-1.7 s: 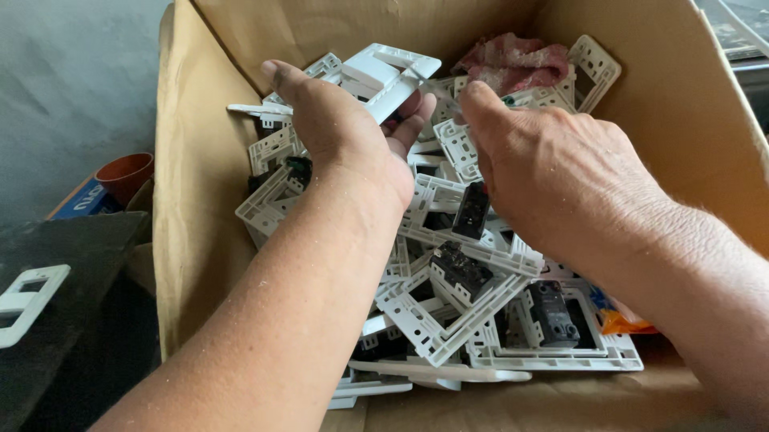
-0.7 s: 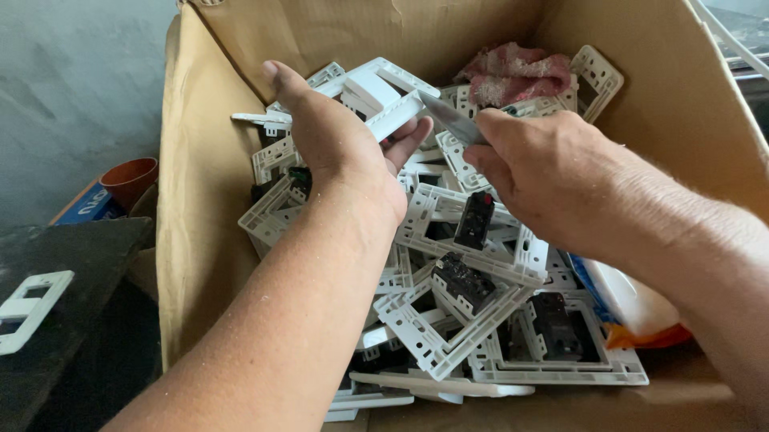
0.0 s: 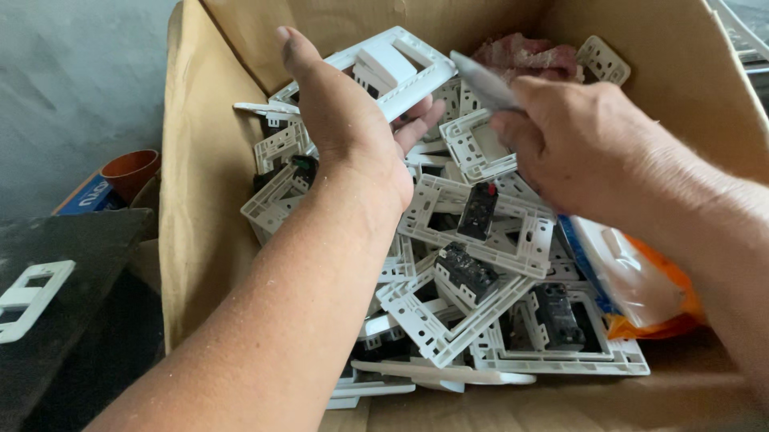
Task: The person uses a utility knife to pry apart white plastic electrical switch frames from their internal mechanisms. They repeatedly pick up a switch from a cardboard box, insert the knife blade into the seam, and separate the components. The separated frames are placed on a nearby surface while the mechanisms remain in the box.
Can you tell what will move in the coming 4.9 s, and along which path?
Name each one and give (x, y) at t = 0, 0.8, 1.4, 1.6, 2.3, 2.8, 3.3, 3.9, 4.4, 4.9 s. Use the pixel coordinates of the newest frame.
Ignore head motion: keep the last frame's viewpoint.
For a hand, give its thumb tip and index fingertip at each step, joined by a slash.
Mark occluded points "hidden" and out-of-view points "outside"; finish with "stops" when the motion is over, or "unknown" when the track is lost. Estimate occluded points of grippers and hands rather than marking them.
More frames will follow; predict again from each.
white plastic switch frame with rocker: (382, 72) (379, 70) (383, 68) (377, 72) (379, 70) (373, 71) (386, 46) (397, 60) (391, 58) (392, 51)
knife with orange handle: (488, 86) (446, 113) (486, 79) (442, 115) (421, 126) (414, 156) (413, 112) (480, 81) (516, 87) (499, 79)
left hand: (284, 39)/(367, 48) (278, 35)/(354, 43) (285, 35)/(372, 48) (272, 43)/(343, 56) (272, 55)/(335, 68) (269, 59)/(363, 60) (270, 25)/(354, 29) (294, 28)/(399, 46) (289, 22)/(388, 41) outside/(395, 25)
right hand: (497, 114)/(520, 115) (476, 149)/(493, 148) (499, 118)/(526, 132) (459, 146)/(486, 155) (471, 161)/(492, 147) (446, 186)/(467, 178) (454, 150)/(474, 162) (498, 125)/(512, 122) (510, 128)/(538, 158) (510, 119)/(539, 155)

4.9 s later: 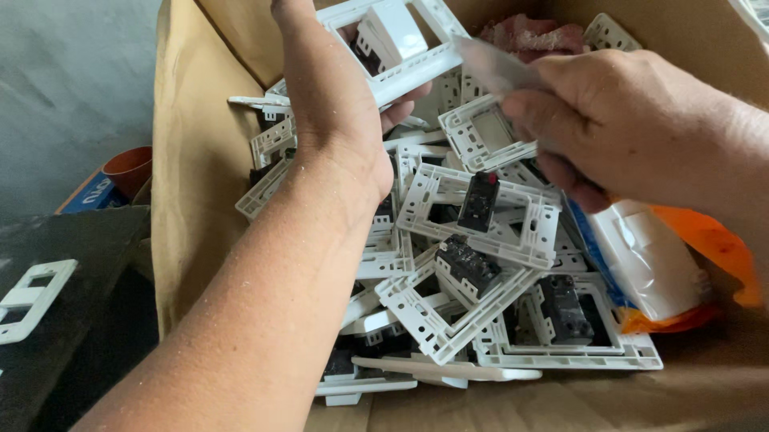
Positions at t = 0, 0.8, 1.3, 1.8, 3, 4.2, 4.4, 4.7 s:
white plastic switch frame with rocker: (388, 41) (388, 45) (383, 49) (389, 54) (393, 54) (387, 57) (385, 59) (384, 45)
knife with orange handle: (500, 68) (450, 102) (472, 82) (464, 91) (502, 63) (483, 78) (425, 127) (505, 62)
left hand: outside/(391, 14) outside/(369, 24) (268, 17)/(384, 36) (285, 43)/(376, 53) (289, 15)/(401, 36) (279, 33)/(382, 40) (275, 28)/(368, 36) outside/(386, 17)
right hand: (512, 110)/(542, 147) (487, 135)/(510, 154) (498, 123)/(526, 125) (485, 130)/(502, 135) (518, 111)/(548, 148) (496, 120)/(529, 159) (448, 167)/(480, 182) (521, 104)/(549, 130)

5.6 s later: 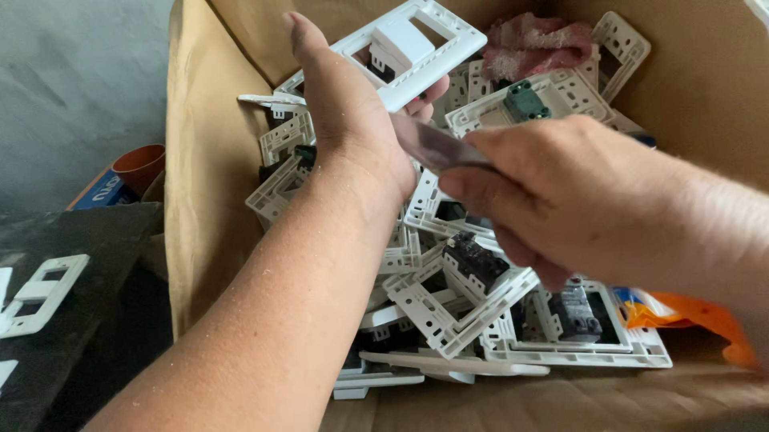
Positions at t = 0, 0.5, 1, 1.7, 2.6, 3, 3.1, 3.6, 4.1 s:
white plastic switch frame with rocker: (402, 50) (399, 50) (387, 51) (392, 44) (428, 26) (431, 36) (430, 37) (462, 16) (442, 32)
knife with orange handle: (435, 145) (441, 116) (437, 122) (441, 137) (441, 57) (449, 85) (447, 85) (467, 58) (462, 86)
left hand: (288, 20)/(379, 24) (291, 49)/(370, 50) (277, 47)/(363, 55) (279, 40)/(369, 41) outside (314, 24)/(379, 19) (312, 27)/(381, 18) (312, 0)/outside outside
right hand: (466, 172)/(502, 203) (481, 147)/(515, 181) (474, 162)/(501, 165) (461, 179)/(496, 189) (446, 87)/(472, 147) (437, 123)/(476, 174) (439, 125)/(473, 176) (455, 89)/(481, 152) (452, 114)/(476, 174)

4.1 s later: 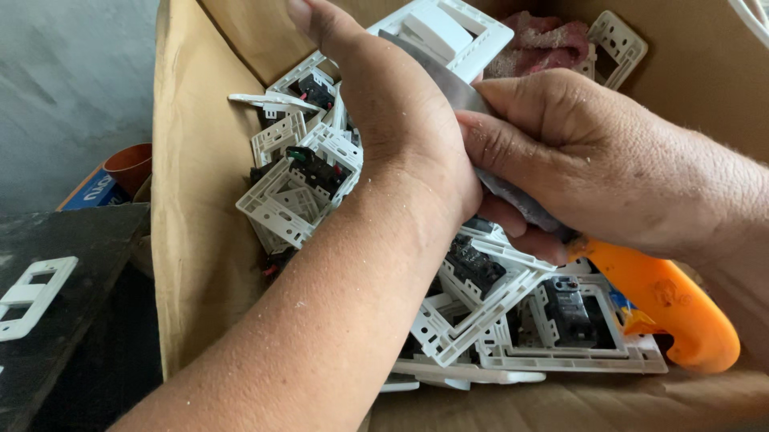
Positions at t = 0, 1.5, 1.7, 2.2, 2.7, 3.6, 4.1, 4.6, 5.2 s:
white plastic switch frame with rocker: (437, 36) (467, 59) (461, 43) (476, 54) (475, 54) (425, 90) (396, 98) (426, 68) (447, 113)
knife with orange handle: (457, 91) (634, 109) (640, 166) (529, 31) (514, 36) (471, 69) (608, 146) (604, 120) (635, 185)
left hand: (319, 1)/outside (435, 54)/(456, 44) (461, 14)/(453, 3) outside/(487, 42) outside/(490, 57) outside/(422, 58) outside/(399, 72) outside/(419, 24) (448, 40)/outside
right hand: (447, 120)/(472, 181) (551, 35)/(575, 64) (572, 31)/(568, 53) (525, 62)/(535, 78) (538, 69)/(544, 96) (497, 108)/(511, 103) (484, 60)/(497, 64) outside/(519, 64) (487, 56)/(453, 84)

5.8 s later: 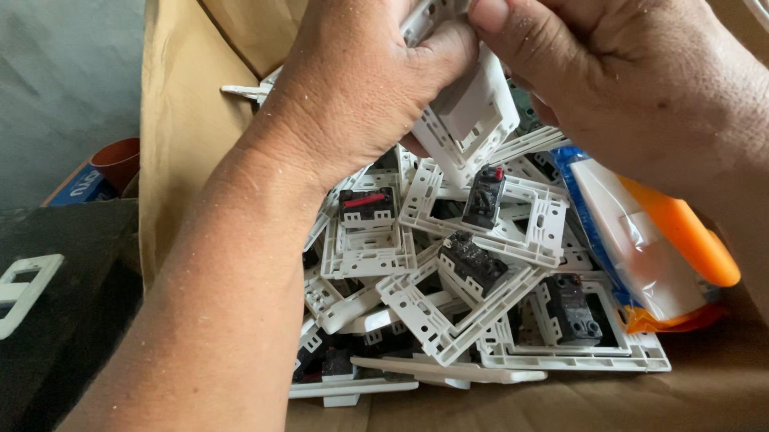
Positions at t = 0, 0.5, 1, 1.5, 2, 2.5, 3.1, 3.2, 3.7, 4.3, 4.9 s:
white plastic switch frame with rocker: (464, 96) (466, 96) (484, 88) (498, 63) (458, 31) (479, 33) (477, 39) (477, 40) (452, 62) (432, 80) (428, 60)
knife with orange handle: (632, 185) (652, 177) (636, 175) (636, 120) (609, 154) (631, 177) (639, 146) (637, 153) (629, 175) (608, 197) (604, 186)
left hand: (485, 30)/outside (472, 41)/outside (497, 21)/outside (499, 4)/outside outside outside outside outside (441, 23)/(440, 18) (433, 36)/(422, 39) (449, 17)/(433, 22)
right hand: (490, 22)/(482, 62) (504, 33)/(506, 84) (496, 5)/(512, 77) outside/(581, 72) (517, 39)/(489, 58) (534, 14)/(541, 86) outside/(551, 60) outside/(544, 61) (545, 35)/(520, 25) (514, 61)/(499, 39) (514, 54)/(494, 40)

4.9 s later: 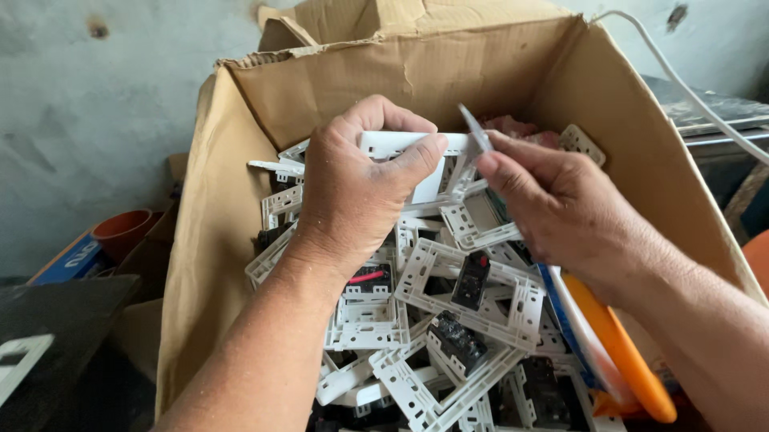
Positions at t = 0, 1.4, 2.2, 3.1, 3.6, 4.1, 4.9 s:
white plastic switch frame with rocker: (425, 170) (387, 134) (389, 162) (348, 144) (349, 143) (393, 176) (394, 178)
knife with orange handle: (565, 274) (581, 206) (532, 240) (518, 249) (520, 252) (528, 247) (442, 169)
left hand: (442, 144)/(430, 144) (395, 171)/(402, 132) (364, 148)/(398, 144) (254, 119)/(341, 108) (248, 109)/(343, 99) (315, 130)/(386, 119) (343, 135)/(403, 144)
right hand: (492, 167)/(478, 147) (534, 104)/(500, 145) (497, 177)/(489, 182) (453, 180)/(485, 222) (455, 189)/(486, 222) (472, 164)/(488, 213) (457, 196)/(477, 209)

